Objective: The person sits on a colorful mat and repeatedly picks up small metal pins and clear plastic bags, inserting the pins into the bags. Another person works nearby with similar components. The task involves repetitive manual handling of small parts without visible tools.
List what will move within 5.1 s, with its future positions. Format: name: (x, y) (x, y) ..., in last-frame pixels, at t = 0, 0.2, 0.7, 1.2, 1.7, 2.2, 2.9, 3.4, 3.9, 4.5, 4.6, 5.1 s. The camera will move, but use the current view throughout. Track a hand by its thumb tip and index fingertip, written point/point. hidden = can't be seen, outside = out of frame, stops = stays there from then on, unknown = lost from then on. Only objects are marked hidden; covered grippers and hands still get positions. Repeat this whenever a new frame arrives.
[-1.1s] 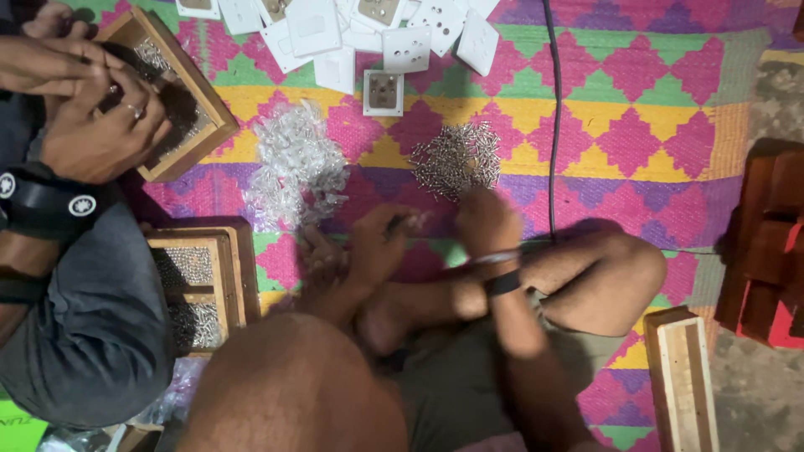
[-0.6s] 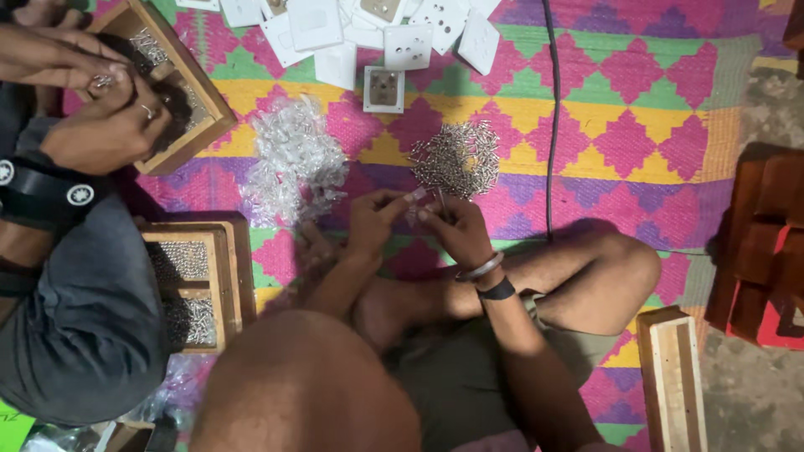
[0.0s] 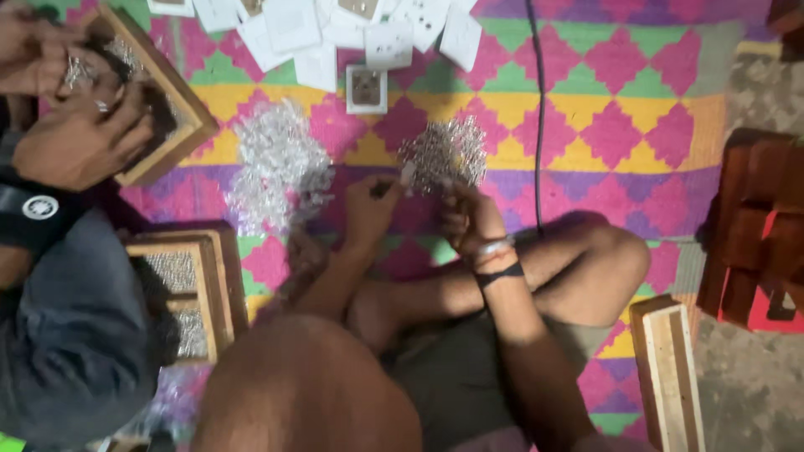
small clear plastic bag: (407, 176) (425, 191) hidden hidden hidden hidden hidden hidden hidden hidden hidden hidden
small clear plastic bag: hidden hidden hidden (371, 229) (379, 236) (406, 214) (397, 212) (398, 207) (407, 217) (408, 197) (402, 195) (389, 188)
thin metal pin: (449, 190) (457, 187) (452, 188) (446, 191) (439, 195) (433, 198) (435, 193) (422, 202) (456, 186) (433, 201) (433, 202) hidden
left hand: (405, 176)/(403, 177) (413, 197)/(413, 184) (194, 148)/(188, 125) (351, 182)/(392, 177) (366, 186)/(400, 179) (405, 215)/(406, 209) (397, 206)/(401, 198) (400, 200)/(404, 193) (405, 214)/(412, 209) (400, 196)/(405, 197) (389, 190)/(395, 189) (385, 192)/(388, 193)
right hand: (455, 182)/(446, 185) (437, 196)/(431, 208) (435, 194)/(425, 203) (418, 205)/(419, 196) (403, 220)/(403, 211) (416, 207)/(416, 217) (422, 203)/(422, 203) (409, 218)/(413, 218) (435, 190)/(440, 202) (412, 218)/(418, 221) (413, 218)/(420, 222) (448, 189)/(444, 190)

